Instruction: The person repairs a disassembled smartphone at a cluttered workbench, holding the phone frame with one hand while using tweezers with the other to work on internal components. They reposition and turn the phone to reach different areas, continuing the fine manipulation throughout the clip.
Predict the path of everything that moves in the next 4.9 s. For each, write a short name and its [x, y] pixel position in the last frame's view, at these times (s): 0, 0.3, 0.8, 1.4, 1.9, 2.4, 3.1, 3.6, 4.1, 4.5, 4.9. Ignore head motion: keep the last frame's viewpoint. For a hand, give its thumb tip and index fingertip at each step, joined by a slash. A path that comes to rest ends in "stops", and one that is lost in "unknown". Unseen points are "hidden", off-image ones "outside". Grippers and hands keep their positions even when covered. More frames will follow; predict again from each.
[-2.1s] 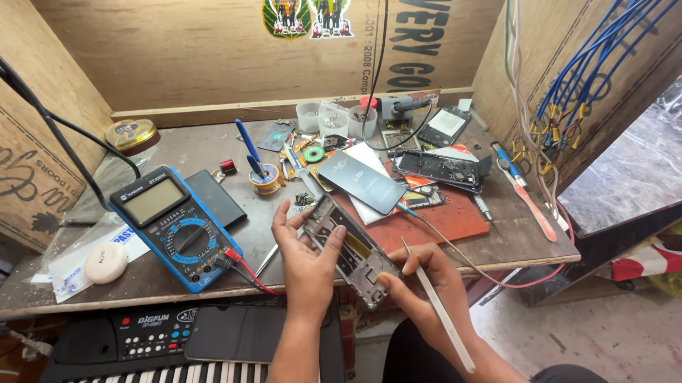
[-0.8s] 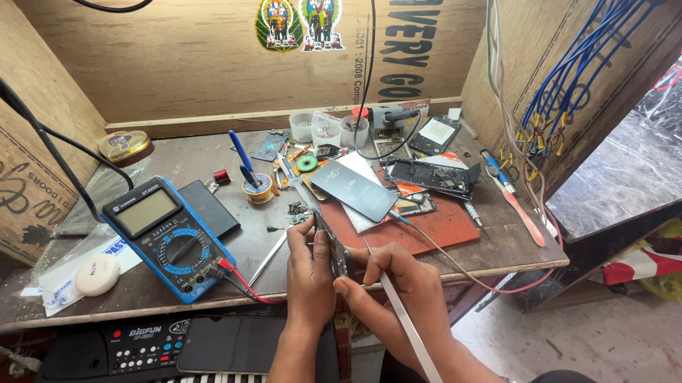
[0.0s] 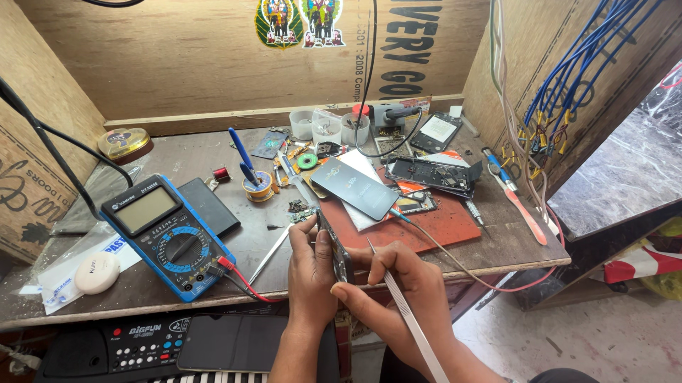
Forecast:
disassembled smartphone frame: [336, 251] [338, 251] [342, 250] [344, 252] [354, 256] [351, 244] [356, 253] stops
long metal tweezers: [407, 314] [412, 312] [427, 315] [445, 321] [447, 326] [445, 294] [429, 278] [428, 267] [425, 271] [424, 271] [431, 267]
left hand: [321, 231]/[319, 220] [323, 230]/[318, 221] [325, 229]/[320, 219] [325, 229]/[316, 217] [337, 237]/[313, 214] [351, 244]/[300, 220] [357, 251]/[314, 240] [360, 259]/[315, 247] stops
right hand: [342, 292]/[377, 284] [351, 286]/[381, 283] [358, 281]/[394, 285] [360, 278]/[399, 291] [385, 297]/[414, 306] [403, 263]/[417, 268] [381, 261]/[407, 242] [377, 262]/[377, 252] [378, 259]/[377, 251] [377, 258]/[377, 249] [375, 264]/[382, 254]

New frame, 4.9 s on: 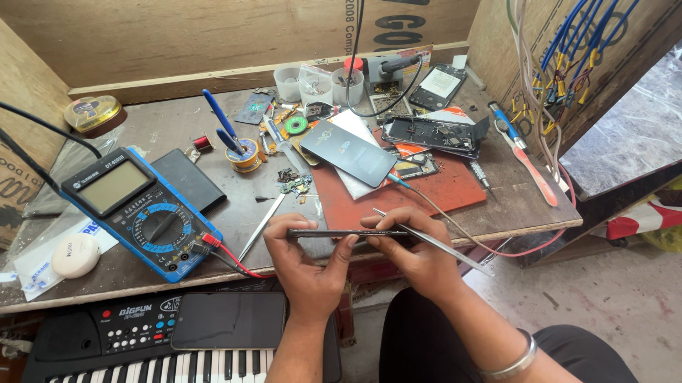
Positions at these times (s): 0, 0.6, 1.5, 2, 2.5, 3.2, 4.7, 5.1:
disassembled smartphone frame: [348, 233] [352, 234] [368, 199] [325, 210] [323, 207] [322, 207] [333, 211] [334, 212]
long metal tweezers: [434, 242] [441, 234] [449, 211] [439, 234] [438, 234] [424, 238] [418, 254] [419, 252]
left hand: [353, 237]/[304, 226] [354, 233]/[303, 218] [372, 234]/[308, 185] [318, 224]/[285, 182] [323, 224]/[285, 188] [329, 228]/[283, 200] [330, 228]/[291, 189] [335, 227]/[311, 186]
right hand: [373, 240]/[381, 229] [386, 239]/[389, 222] [408, 200]/[411, 193] [418, 207]/[389, 209] [403, 219]/[388, 211] [385, 225]/[380, 219] [380, 237]/[380, 231] [379, 231]/[379, 222]

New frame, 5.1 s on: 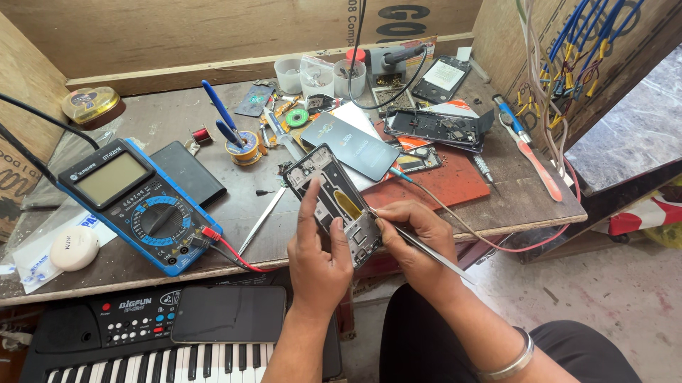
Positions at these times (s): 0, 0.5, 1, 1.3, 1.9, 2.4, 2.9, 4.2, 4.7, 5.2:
disassembled smartphone frame: [335, 204] [332, 202] [328, 200] [328, 201] [333, 201] [345, 200] [352, 199] stops
long metal tweezers: [421, 245] [431, 242] [433, 246] [432, 246] [434, 242] [443, 238] [443, 237] [453, 218] [458, 220] [459, 221]
left hand: [336, 220]/[312, 177] [332, 216]/[340, 202] [329, 216]/[335, 204] [329, 217]/[336, 207] [332, 217]/[335, 205] [338, 213]/[327, 175] [402, 255]/[348, 175] [392, 252]/[362, 191] [392, 252]/[362, 198] [383, 257]/[357, 187]
right hand: [381, 224]/[381, 215] [391, 226]/[388, 214] [390, 229]/[391, 220] [388, 229]/[390, 221] [391, 229]/[394, 218] [400, 228]/[404, 217] [398, 227]/[401, 218] [429, 209]/[420, 205] [423, 212]/[415, 208] [422, 213]/[415, 209]

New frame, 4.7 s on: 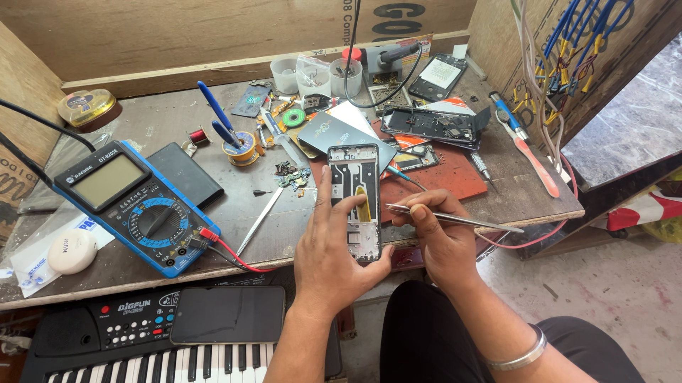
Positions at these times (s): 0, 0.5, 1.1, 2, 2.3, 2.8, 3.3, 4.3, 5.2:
disassembled smartphone frame: [355, 203] [351, 202] [349, 202] [332, 192] [334, 197] [347, 208] [353, 212] [351, 204] [333, 203]
long metal tweezers: [454, 218] [455, 219] [454, 221] [454, 222] [454, 222] [453, 221] [454, 221] [441, 225] [396, 230]
left hand: [389, 251]/[358, 197] [380, 255]/[354, 186] [378, 254]/[354, 195] [342, 241]/[330, 189] [317, 228]/[330, 196] [325, 230]/[343, 211] [328, 229]/[334, 229] [308, 210]/[325, 211] [297, 220]/[313, 202]
right hand: [419, 210]/[412, 206] [419, 212]/[411, 208] [417, 212]/[410, 210] [415, 213]/[410, 211] [415, 214]/[410, 211] [417, 213]/[411, 210] [417, 216]/[411, 208] [397, 222]/[403, 214] [364, 234]/[358, 221]

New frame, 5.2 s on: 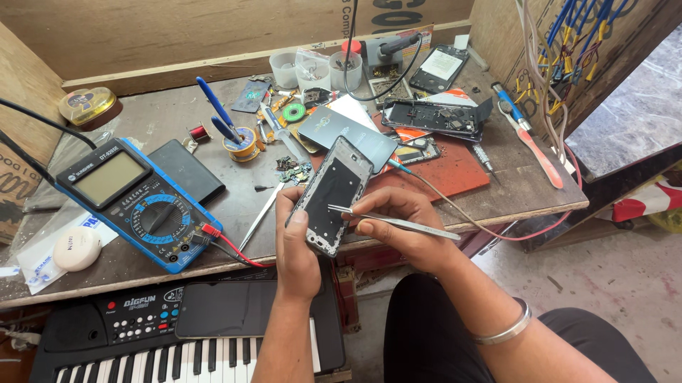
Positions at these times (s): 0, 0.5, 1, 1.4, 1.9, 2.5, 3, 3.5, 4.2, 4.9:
long metal tweezers: [395, 222] [382, 241] [380, 246] [385, 242] [387, 238] [386, 244] [374, 264] [371, 279] [381, 250] [380, 246]
left hand: [296, 214]/[312, 196] [266, 213]/[311, 193] [271, 212]/[311, 198] [277, 209]/[314, 199] [279, 208]/[314, 201] [284, 209]/[316, 204] [284, 210]/[315, 203] [285, 212]/[315, 205] [283, 210]/[320, 202] [291, 210]/[322, 208]
right hand: [364, 227]/[357, 213] [354, 235]/[349, 226] [346, 235]/[343, 228] [348, 228]/[350, 220] [350, 225]/[351, 219] [346, 227]/[349, 222] [338, 243]/[338, 234] [333, 260]/[334, 251] [339, 236]/[348, 226] [333, 234]/[350, 223]

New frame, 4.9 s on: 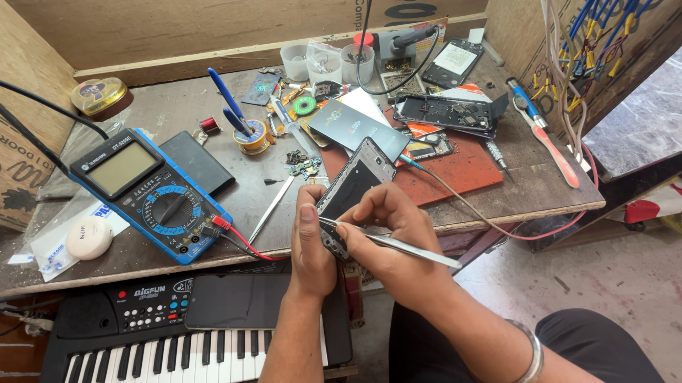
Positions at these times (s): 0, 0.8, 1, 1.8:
right hand: [344, 229]/[361, 218] [350, 242]/[372, 235] [351, 239]/[371, 235] [351, 233]/[370, 233]

